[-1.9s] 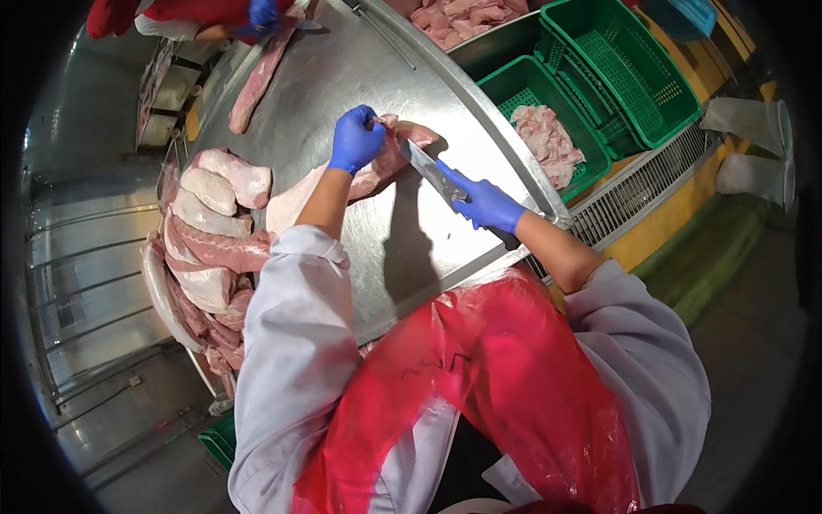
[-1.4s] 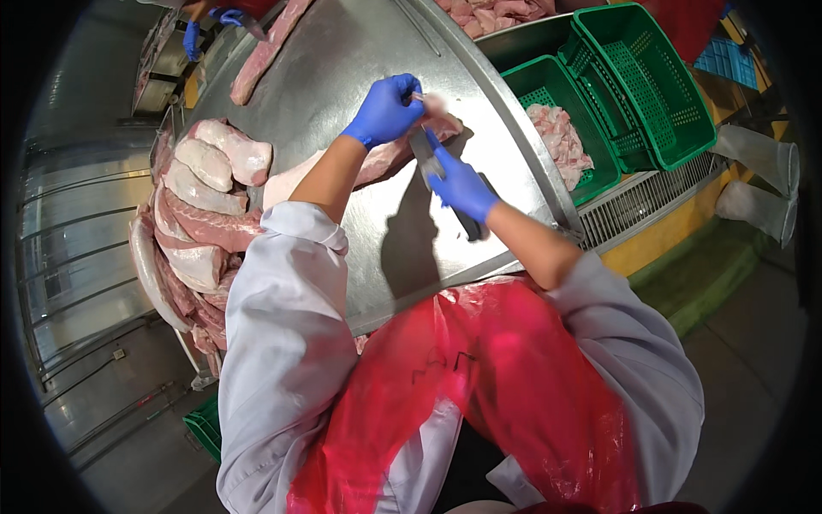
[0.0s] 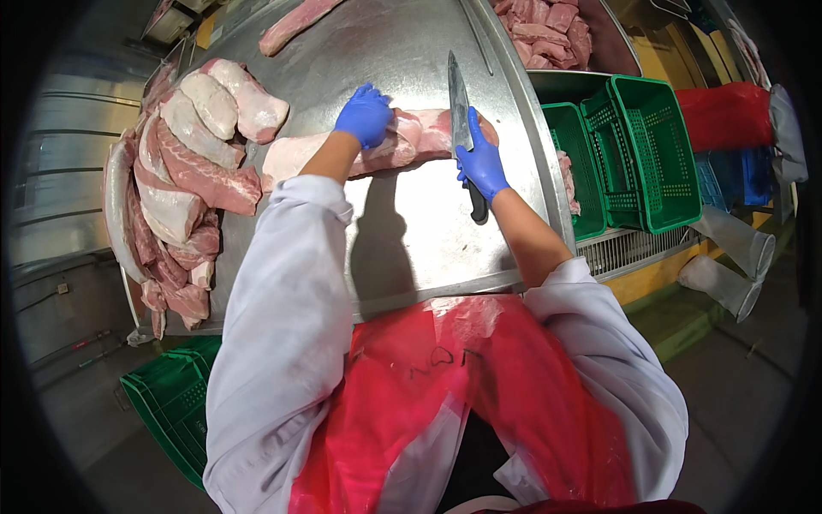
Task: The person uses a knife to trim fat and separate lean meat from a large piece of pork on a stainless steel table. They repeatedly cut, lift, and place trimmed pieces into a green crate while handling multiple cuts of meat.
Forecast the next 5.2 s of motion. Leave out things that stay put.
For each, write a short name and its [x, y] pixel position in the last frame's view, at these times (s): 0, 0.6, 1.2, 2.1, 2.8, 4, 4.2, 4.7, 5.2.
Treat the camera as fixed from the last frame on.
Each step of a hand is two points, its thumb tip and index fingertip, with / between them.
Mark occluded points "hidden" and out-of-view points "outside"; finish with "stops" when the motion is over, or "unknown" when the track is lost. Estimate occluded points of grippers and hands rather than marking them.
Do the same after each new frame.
black-handled knife: [462, 134] [446, 145] [437, 180] [391, 195] [344, 218] [276, 209] [300, 230] [391, 304] [514, 257]
long pork loin: [383, 139] [374, 144] [379, 148] [391, 148] [372, 157] stops
long strip of fat and lean pork: hidden hidden hidden [407, 152] [388, 173] [248, 198] [209, 199] [250, 212] [365, 234]
left hand: [374, 133]/[394, 113] [405, 153]/[392, 135] [480, 165]/[472, 148] [500, 174]/[486, 149] [517, 193]/[505, 166] [461, 442]/[341, 271] unknown
right hand: [459, 147]/[476, 108] [442, 161]/[456, 126] [437, 210]/[435, 197] [385, 200]/[397, 164] [340, 230]/[352, 190] [271, 220]/[274, 208] [262, 239]/[266, 221] [424, 315]/[385, 286] [527, 278]/[518, 236]

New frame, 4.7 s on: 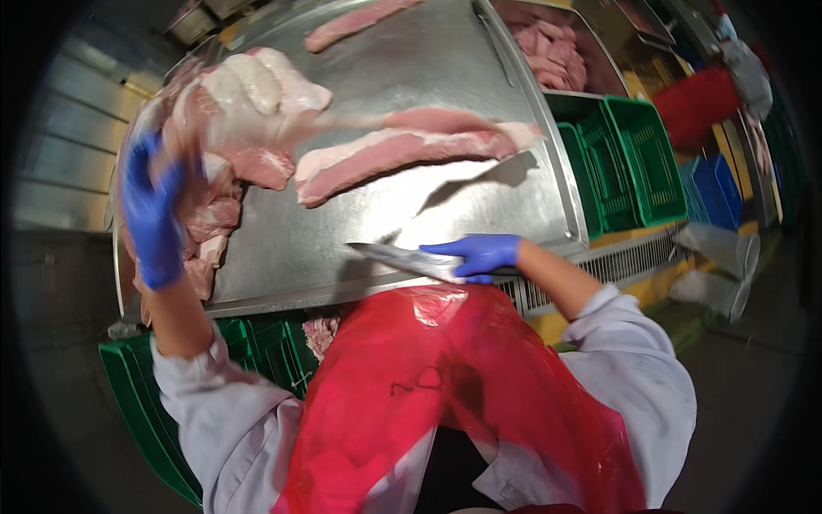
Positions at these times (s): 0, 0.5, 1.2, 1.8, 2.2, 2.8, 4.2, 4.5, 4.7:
black-handled knife: [430, 265] [538, 230] [494, 201] [511, 200] [451, 216] [411, 231] [559, 252] [559, 242] [537, 222]
long strip of fat and lean pork: [347, 122] [402, 209] [386, 223] [244, 197] [350, 256] [348, 276] hidden [385, 224] [339, 247]
left hand: [208, 150]/[207, 144] [473, 222]/[475, 203] [441, 193]/[439, 188] [127, 159]/[135, 135] [292, 275]/[276, 268] [399, 265]/[393, 259] [487, 199]/[494, 181] [383, 243]/[383, 220] [339, 252]/[329, 246]
right hand: [462, 275]/[425, 248] [550, 248]/[541, 212] [525, 216]/[500, 190] [531, 220]/[516, 184] [477, 234]/[457, 199] [447, 238]/[410, 222] [564, 281]/[572, 248] [570, 274]/[572, 236] [553, 249]/[549, 212]

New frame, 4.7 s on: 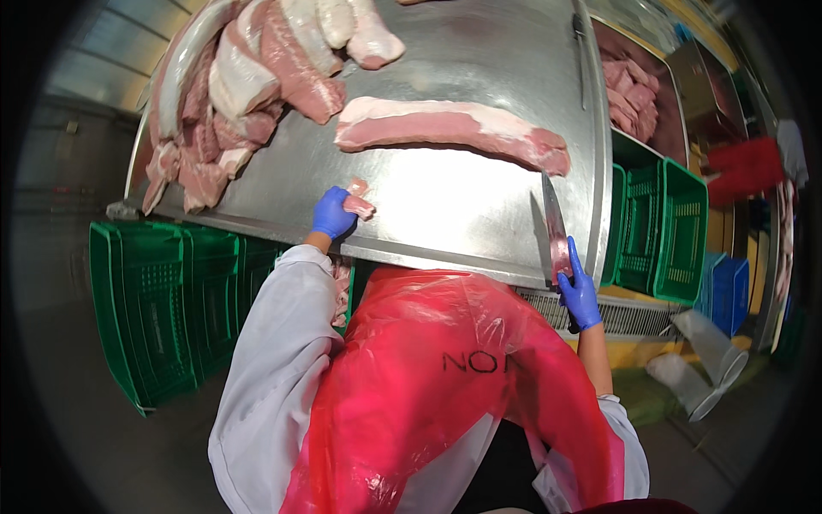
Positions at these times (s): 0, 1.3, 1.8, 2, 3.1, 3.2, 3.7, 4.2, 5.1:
black-handled knife: [557, 247] [393, 114] [377, 124] [381, 131] [350, 146] [356, 154] [492, 180] [508, 174] [398, 132]
long pork loin: [456, 127] [456, 127] [456, 127] [456, 127] [456, 127] [456, 127] [456, 127] [449, 130] [399, 125]
long strip of fat and lean pork: [357, 200] [279, 261] hidden hidden hidden hidden hidden hidden hidden
left hand: [355, 205]/[348, 196] [278, 265]/[270, 259] [266, 222]/[258, 216] [291, 171]/[283, 162] [349, 159]/[349, 158] [343, 160]/[341, 160] [274, 252]/[272, 252] [361, 144]/[348, 138] [307, 230]/[306, 235]
right hand: [562, 280]/[573, 242] [418, 110]/[390, 107] [402, 123]/[371, 118] [407, 130]/[377, 120] [376, 159]/[358, 143] [382, 159]/[358, 146] [503, 212]/[505, 173] [499, 200]/[522, 169] [428, 121]/[392, 126]

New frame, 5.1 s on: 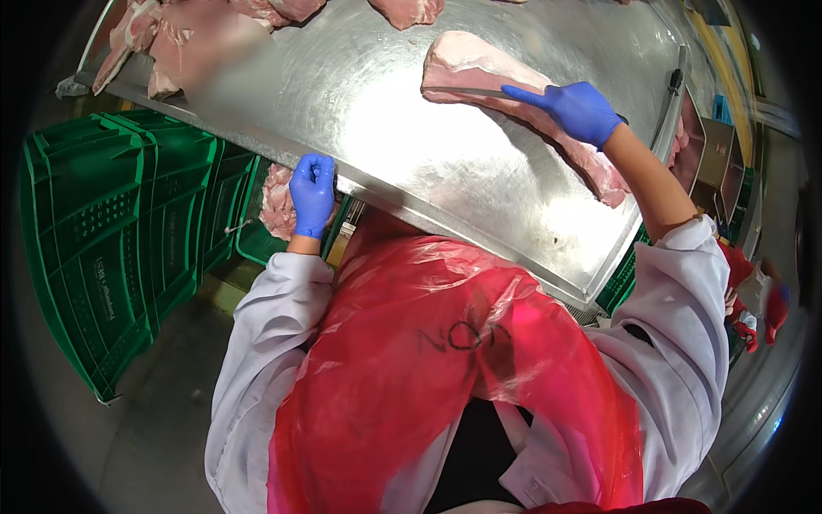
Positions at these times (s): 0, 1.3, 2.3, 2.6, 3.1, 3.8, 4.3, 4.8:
black-handled knife: [507, 95] [421, 74] [458, 96] [412, 70] [455, 89] [617, 206] [601, 251] [611, 187]
left hand: [330, 159]/[327, 164] [387, 125]/[391, 128] [408, 86]/[408, 91] [415, 86]/[412, 89] [424, 81]/[420, 78] [379, 94]/[376, 65] [612, 171]/[608, 160] [607, 156]/[599, 150]
right hand: [546, 104]/[507, 86] [451, 103]/[428, 69] [486, 122]/[459, 89] [447, 88]/[417, 64] [485, 105]/[456, 83] [603, 214]/[631, 207] [586, 255]/[609, 254] [602, 200]/[622, 183]

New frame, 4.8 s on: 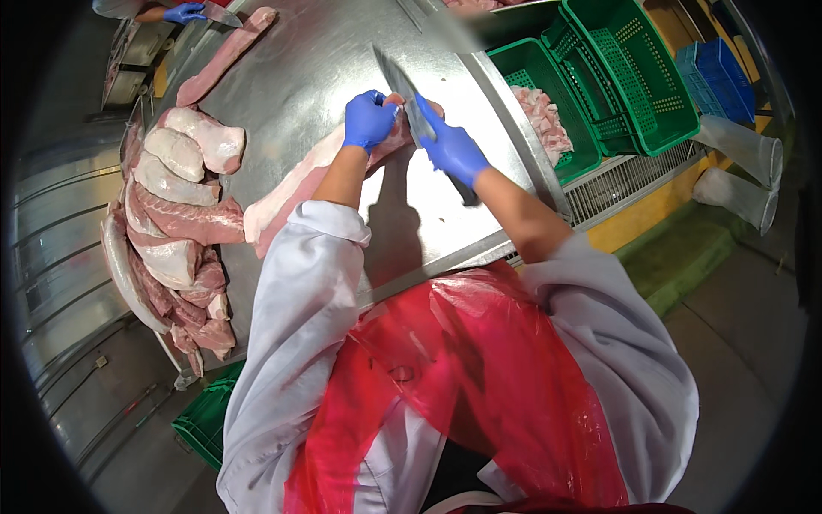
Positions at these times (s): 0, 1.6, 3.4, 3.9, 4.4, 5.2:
black-handled knife: [419, 122] [352, 182] [281, 210] [283, 264] [288, 271] [486, 207]
long pork loin: [327, 164] [323, 156] [181, 350] [275, 218] [321, 169] [321, 169]
thin strip of pork trimming: hidden [343, 100] [133, 343] hidden hidden [308, 101]
left hand: [393, 104]/[387, 111] [349, 63]/[351, 77] [62, 369]/[49, 323] unknown
right hand: [426, 143]/[424, 98] [346, 167]/[345, 125] [292, 233]/[286, 196] [285, 268]/[270, 238] [286, 274]/[273, 242] [495, 233]/[490, 186]

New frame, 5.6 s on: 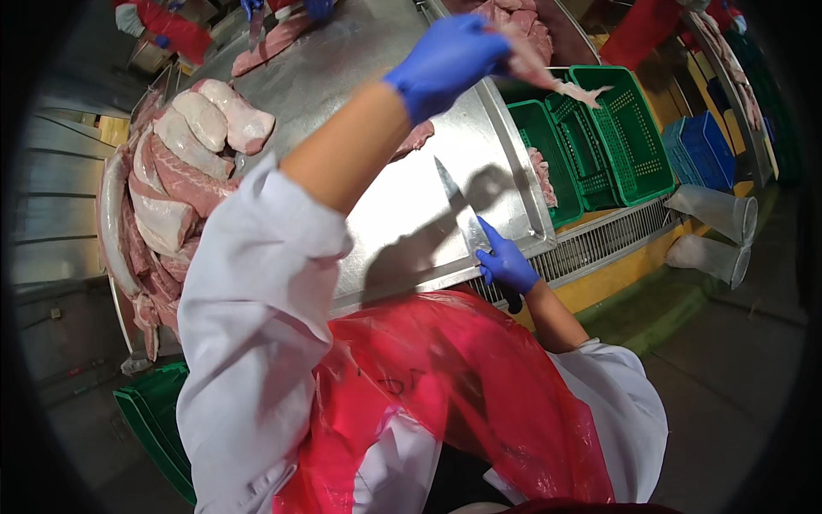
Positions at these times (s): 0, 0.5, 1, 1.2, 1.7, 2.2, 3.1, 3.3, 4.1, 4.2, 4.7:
black-handled knife: [473, 231] [449, 239] [366, 229] [394, 232] [356, 232] [503, 176] [301, 232] [335, 262] [340, 259] [370, 258] [484, 191]
long pork loin: [405, 144] [405, 144] [405, 144] [405, 144] [405, 144] [311, 178] [318, 187] [312, 193] [267, 200] [267, 200] [362, 139]
thin strip of pork trimming: [533, 67] [368, 221] [376, 249] [297, 245] hidden hidden hidden hidden hidden hidden hidden
lump of pork fat: [247, 222] [247, 222] [247, 222] [247, 222] [247, 222] [252, 209] [276, 229] [271, 225] [233, 240] [300, 207] [544, 182]
left hand: [512, 57]/[517, 67] [367, 249]/[355, 238] [370, 255]/[366, 249] [297, 254]/[293, 249] [259, 361]/[243, 362] [265, 206]/[259, 203] [284, 232]/[282, 223] [281, 226]/[279, 218] [238, 248]/[233, 231] [300, 225]/[299, 207] [380, 161]/[365, 131]
right hand: [481, 255]/[481, 217] [472, 249]/[449, 215] [407, 234]/[369, 221] [426, 235]/[390, 219] [382, 227]/[359, 220] [494, 187]/[499, 155] [305, 237]/[297, 212] [331, 260]/[317, 235] [352, 271]/[333, 238] [370, 265]/[356, 237] [479, 214]/[495, 175]

